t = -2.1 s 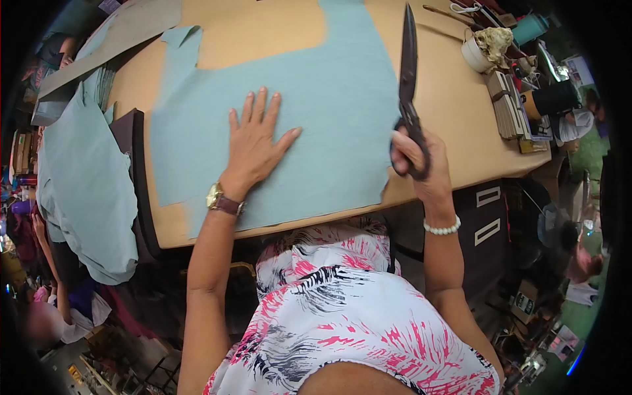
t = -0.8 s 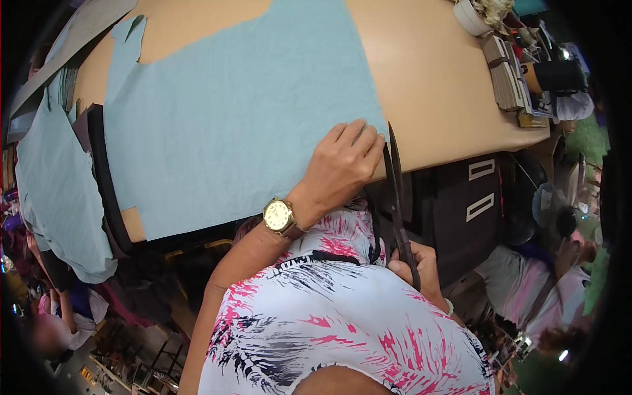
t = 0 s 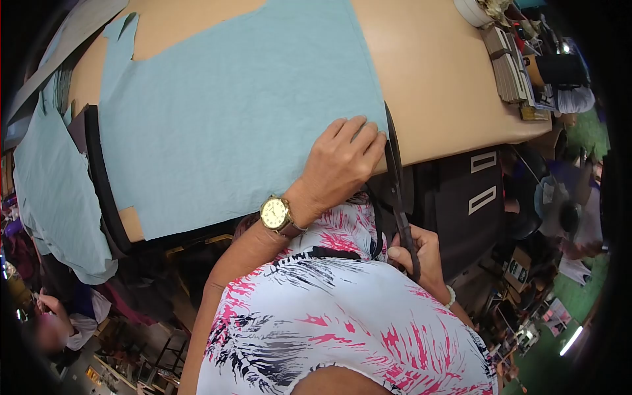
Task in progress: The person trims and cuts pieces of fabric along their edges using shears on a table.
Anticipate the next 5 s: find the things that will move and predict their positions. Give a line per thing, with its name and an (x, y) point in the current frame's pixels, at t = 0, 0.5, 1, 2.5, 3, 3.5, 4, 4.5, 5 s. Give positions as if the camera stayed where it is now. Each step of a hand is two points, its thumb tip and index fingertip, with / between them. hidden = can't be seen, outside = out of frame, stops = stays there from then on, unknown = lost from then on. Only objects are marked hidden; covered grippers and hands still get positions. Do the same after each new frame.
light blue U-shaped fabric piece: (249, 104) (250, 105) (251, 107) (253, 114) (253, 116) (254, 117) (253, 118) (255, 119) (258, 120)
left hand: (369, 154)/(380, 135) (369, 155)/(382, 136) (370, 156)/(381, 139) (377, 168)/(384, 152) (376, 168)/(383, 153) (378, 168)/(382, 153) (373, 171)/(382, 158) (374, 174)/(384, 162) (373, 178)/(384, 168)
right hand: (385, 251)/(395, 253) (386, 252)/(397, 256) (385, 252)/(398, 257) (393, 252)/(401, 252) (391, 252)/(400, 255) (390, 251)/(401, 257) (392, 250)/(400, 253) (392, 238)/(396, 241) (390, 237)/(394, 242)

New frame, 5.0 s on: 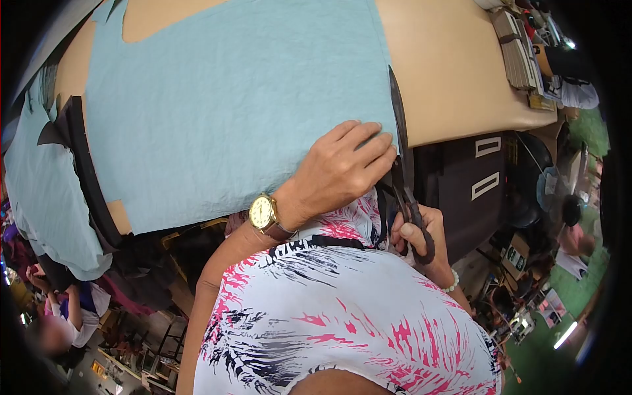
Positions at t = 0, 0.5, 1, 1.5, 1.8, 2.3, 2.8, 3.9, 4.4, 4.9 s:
light blue U-shaped fabric piece: (247, 98) (249, 100) (248, 98) (251, 99) (251, 102) (254, 103) (253, 105) (259, 104) (266, 112) (268, 119)
left hand: (377, 161)/(390, 150) (377, 165)/(390, 154) (376, 166)/(388, 153) (379, 174)/(390, 162) (379, 182)/(391, 171) (378, 188)/(391, 173) (376, 190)/(391, 177) (375, 159)/(383, 98) (364, 157)/(396, 120) (365, 172)/(395, 137)

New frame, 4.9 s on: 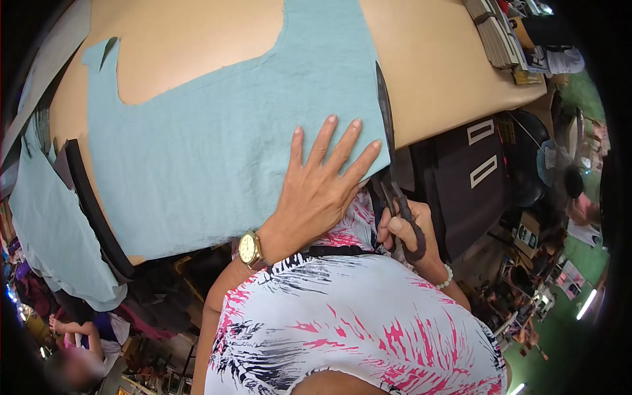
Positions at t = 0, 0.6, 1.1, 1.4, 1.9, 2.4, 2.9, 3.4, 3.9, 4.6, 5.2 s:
large dark tailor's shears: (390, 158) (389, 162) (389, 165) (391, 162) (387, 143) (387, 141) (387, 142) (389, 149) (389, 150) (387, 124) (386, 128)
left hand: (353, 181)/(377, 144) (353, 188)/(376, 151) (352, 187)/(378, 150) (351, 188)/(377, 151) (346, 197)/(371, 160) unknown
right hand: (384, 220)/(385, 226) (383, 221)/(383, 230) (378, 222)/(382, 233) (386, 217)/(383, 231) (386, 196)/(379, 212) (388, 195)/(379, 210) (386, 195)/(379, 211) (384, 201)/(381, 217) (386, 206)/(381, 219) (384, 178)/(379, 195) (378, 180)/(377, 195)

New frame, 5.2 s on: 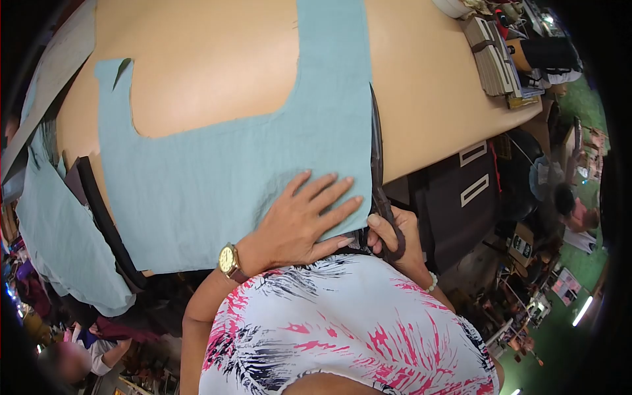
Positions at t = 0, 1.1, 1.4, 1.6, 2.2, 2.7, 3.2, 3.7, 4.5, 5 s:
large dark tailor's shears: (377, 168) (370, 194) (367, 180) (368, 179) (368, 179) (370, 182) (370, 182) (370, 183) (368, 175) (370, 175)
light blue U-shaped fabric piece: (252, 181) (246, 197) stops
left hand: (342, 237)/(359, 198) (328, 175)/(339, 149) (330, 178)/(344, 153) unknown
right hand: (368, 215)/(367, 226) (371, 249)/(375, 253) (365, 233)/(368, 243) (367, 228)/(367, 242) (369, 230)/(368, 243) (373, 233)/(371, 246) (372, 232)/(371, 244) (367, 233)/(369, 243) (366, 219)/(362, 233) (364, 219)/(363, 234)

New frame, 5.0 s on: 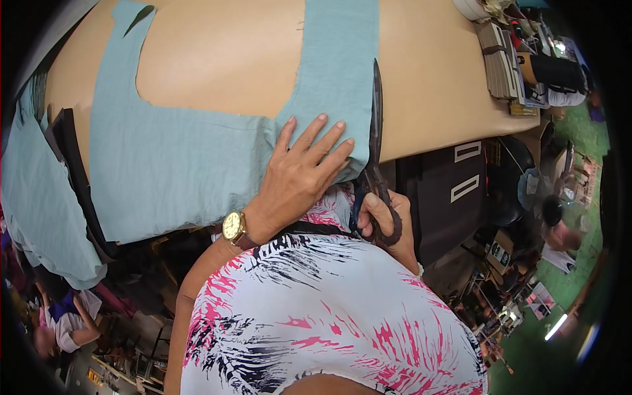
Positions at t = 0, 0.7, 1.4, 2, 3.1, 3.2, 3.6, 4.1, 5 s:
light blue U-shaped fabric piece: (236, 159) (236, 159) (236, 163) (237, 162) (257, 154) (258, 159) (272, 158) (274, 162) (276, 169)
left hand: (337, 164)/(351, 142) (330, 165)/(348, 144) (329, 173)/(350, 151) (329, 173)/(346, 153) (356, 55)/(348, 21) (357, 62)/(351, 35) (348, 79)/(338, 29) unknown
right hand: (365, 193)/(362, 210) (374, 192)/(367, 214) (373, 180)/(362, 198) (369, 181)/(362, 198) (361, 191)/(363, 203) (364, 191)/(364, 204) (373, 201)/(366, 209) (363, 202)/(360, 207) (352, 203)/(359, 213)

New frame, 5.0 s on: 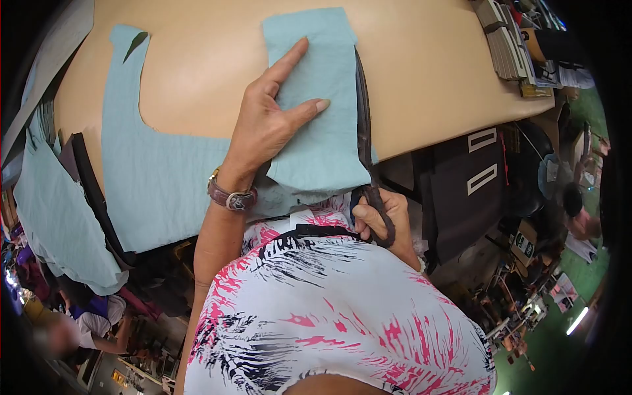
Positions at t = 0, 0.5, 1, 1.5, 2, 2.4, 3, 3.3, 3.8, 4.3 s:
light blue U-shaped fabric piece: (267, 178) (261, 173) (254, 172) (254, 182) (256, 187) (255, 184) (257, 185) (257, 187) (264, 192) (264, 195)
left hand: (324, 104)/(304, 44) (315, 75)/(296, 28) (312, 68)/(287, 18) (315, 98)/(293, 37) (320, 104)/(293, 40) (318, 102)/(292, 39) (318, 104)/(293, 39) (317, 106)/(293, 43) (327, 120)/(305, 54) (325, 125)/(304, 59)
right hand: (350, 206)/(359, 215) (359, 211)/(359, 214) (372, 224)/(365, 224) (360, 214)/(358, 212) (357, 213)/(355, 211) (355, 211)/(356, 213) (348, 212)/(357, 215) (347, 213)/(357, 215) (355, 212)/(356, 206) (355, 208)/(356, 207)

